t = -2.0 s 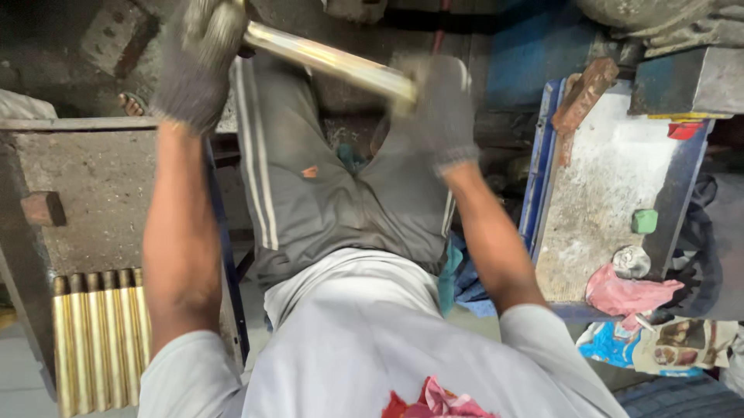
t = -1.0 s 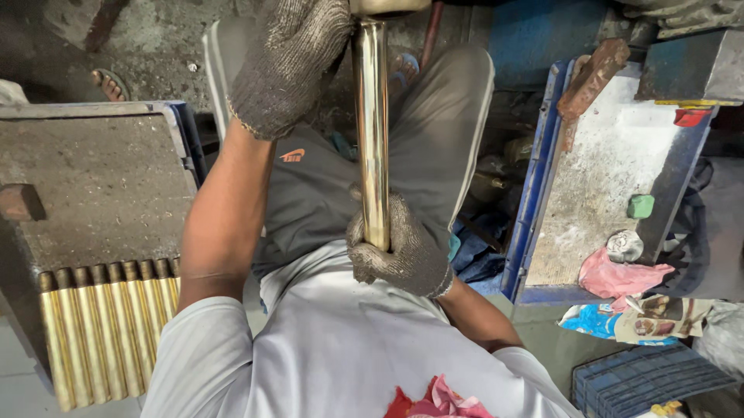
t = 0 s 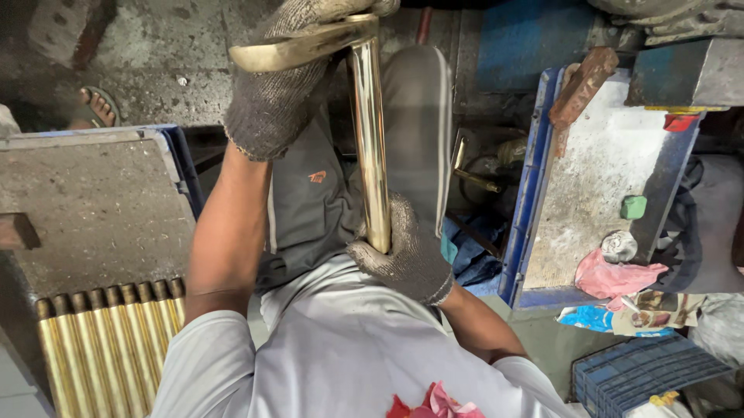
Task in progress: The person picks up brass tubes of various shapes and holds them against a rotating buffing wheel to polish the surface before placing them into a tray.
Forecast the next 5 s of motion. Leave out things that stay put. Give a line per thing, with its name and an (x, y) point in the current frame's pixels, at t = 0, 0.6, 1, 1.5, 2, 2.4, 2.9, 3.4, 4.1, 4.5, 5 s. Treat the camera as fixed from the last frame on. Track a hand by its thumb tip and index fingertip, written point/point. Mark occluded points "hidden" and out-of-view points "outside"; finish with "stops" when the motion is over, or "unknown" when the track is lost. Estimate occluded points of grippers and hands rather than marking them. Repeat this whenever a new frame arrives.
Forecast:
L-shaped brass tube: (367, 122) (359, 122) (361, 121) (391, 26) (392, 20) (393, 15) (390, 5) (388, 11) (359, 149) (363, 139) (357, 132)
left hand: (312, 64)/(303, 36) (327, 65)/(320, 47) (306, 75)/(315, 51) (318, 27)/outside (332, 21)/(332, 6) (332, 4)/outside outside/(333, 3) outside/(332, 17) (310, 84)/(313, 62) (312, 84)/(310, 60) (334, 84)/(340, 53)
right hand: (353, 250)/(374, 199) (338, 254)/(363, 195) (345, 248)/(367, 194) (455, 46)/(469, 22) (457, 26)/(466, 14) (447, 6)/(460, 5) (449, 2)/outside (449, 12)/(457, 10) (349, 254)/(356, 210) (351, 245)/(374, 198) (345, 237)/(370, 191)

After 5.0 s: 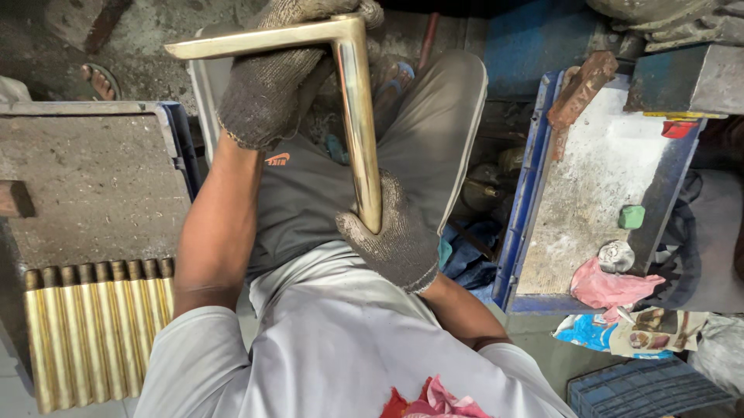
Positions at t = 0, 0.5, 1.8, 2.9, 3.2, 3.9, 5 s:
L-shaped brass tube: (356, 110) (363, 112) (375, 105) (375, 14) (399, 16) (378, 22) (406, 23)
long reddish-brown polishing compound bar: (582, 88) (582, 88) (582, 88) (413, 36) (374, 17) hidden (579, 84)
left hand: (334, 61)/(340, 26) (342, 65)/(346, 38) (323, 79)/(329, 65) (342, 25)/outside (339, 23)/(335, 9) (324, 30)/(319, 16) (360, 30)/(353, 9)
right hand: (340, 217)/(367, 173) (344, 215)/(367, 175) (416, 170)/(427, 144) (416, 70)/(421, 49) (365, 47)/(384, 27) unknown

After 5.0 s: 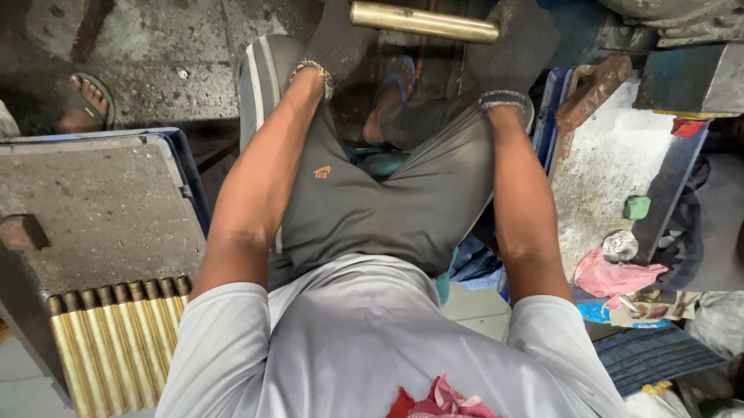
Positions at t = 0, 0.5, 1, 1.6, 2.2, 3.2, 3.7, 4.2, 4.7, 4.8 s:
L-shaped brass tube: (418, 22) (420, 19) (421, 5) (405, 20) (388, 13) (353, 13) (417, 19) (358, 10) (368, 15) (349, 9)
left hand: (370, 30)/(361, 7) (382, 35)/(381, 19) (374, 13)/(380, 24) (354, 28)/outside (328, 25)/outside (305, 24)/outside (360, 30)/(352, 11) (310, 21)/(307, 6) (327, 26)/(322, 11) (310, 23)/(307, 14)
right hand: (485, 28)/(495, 21) (479, 36)/(490, 29) (476, 20)/(492, 9) (463, 36)/(484, 19) (451, 15)/(464, 6) (422, 19)/(427, 9) (475, 33)/(488, 22) (421, 27)/(438, 7) (432, 18)/(447, 5) (410, 24)/outside

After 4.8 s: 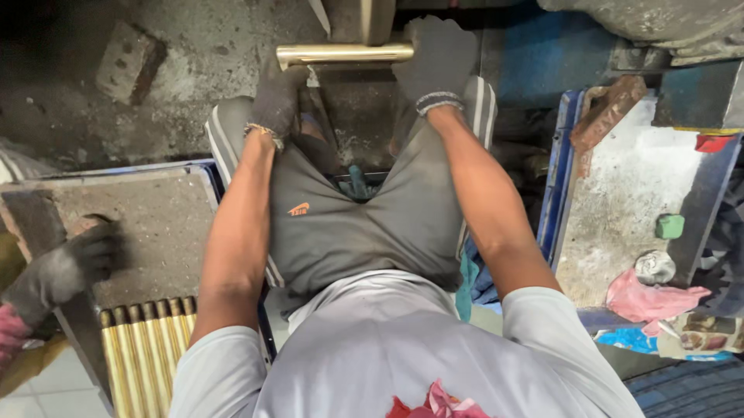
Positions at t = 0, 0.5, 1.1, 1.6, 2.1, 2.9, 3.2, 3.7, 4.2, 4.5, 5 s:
L-shaped brass tube: (343, 53) (362, 54) (388, 47) (343, 44) (354, 52) (352, 200) (357, 201) (347, 210) (347, 206) (353, 202) (365, 205)
left hand: (309, 69)/(307, 61) (324, 66)/(321, 68) (339, 55)/(337, 64) (290, 52)/(293, 57) (304, 63)/(304, 69) (322, 108)/(327, 92) (339, 110)/(336, 101) (340, 136)/(329, 111) (321, 118)/(328, 107) (314, 127)/(329, 112) (325, 128)/(327, 110)
right hand: (399, 61)/(414, 36) (420, 55)/(433, 44) (438, 70)/(459, 50) (410, 58)/(422, 39) (407, 58)/(423, 30) (389, 330)/(379, 250) (378, 328)/(368, 254) (371, 328)/(360, 268) (372, 319)/(360, 255) (386, 308)/(378, 248) (396, 313)/(390, 249)

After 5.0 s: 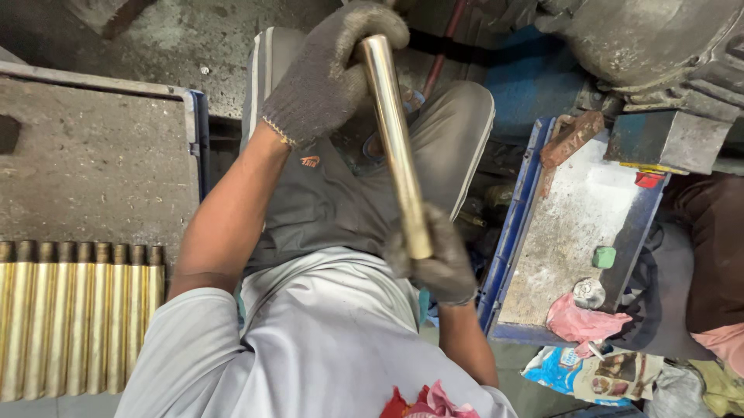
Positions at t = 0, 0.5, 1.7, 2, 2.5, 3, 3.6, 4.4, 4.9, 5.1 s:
L-shaped brass tube: (396, 145) (489, 103) (430, 26) (433, 35) (429, 33) (416, 28) (418, 28) (413, 40) (405, 30) (419, 32)
left hand: (379, 59)/(392, 37) (351, 97)/(363, 79) outside/(352, 30) outside/(353, 36) outside/(358, 23) outside/(337, 5) outside/(334, 13) outside/(336, 23) outside/(322, 9) outside/(340, 16)
right hand: (399, 263)/(402, 202) (420, 173)/(449, 128) (488, 41)/(496, 21) (483, 59)/(495, 32) (499, 40)/(488, 48) (460, 65)/(471, 45) (471, 42)/(477, 33) (461, 52)/(471, 45) (454, 44)/(460, 37) (466, 52)/(476, 39)

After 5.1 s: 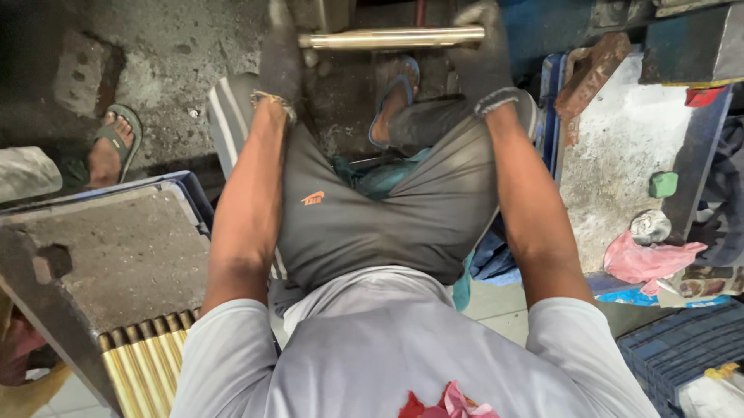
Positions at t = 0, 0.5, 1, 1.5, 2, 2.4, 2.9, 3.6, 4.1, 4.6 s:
L-shaped brass tube: (393, 38) (372, 38) (339, 45) (397, 46) (372, 37) (358, 33) (402, 37) (333, 31) (344, 189) (353, 215)
left hand: (271, 1)/(304, 46) (245, 7)/(276, 47) (216, 14)/(251, 54) (283, 11)/(314, 57) (286, 46)/(279, 31) (270, 34)/(276, 41) (306, 22)/(324, 54) (207, 10)/(242, 44) (278, 63)/(277, 71) (326, 118)/(315, 99)
right hand: (451, 42)/(459, 26) (425, 41)/(438, 24) (408, 47)/(411, 24) (458, 57)/(464, 29) (460, 34)/(451, 37) (448, 23)/(447, 33) (500, 14)/(484, 19) (404, 29)/(406, 3) (351, 329)/(350, 283) (350, 342)/(356, 319)

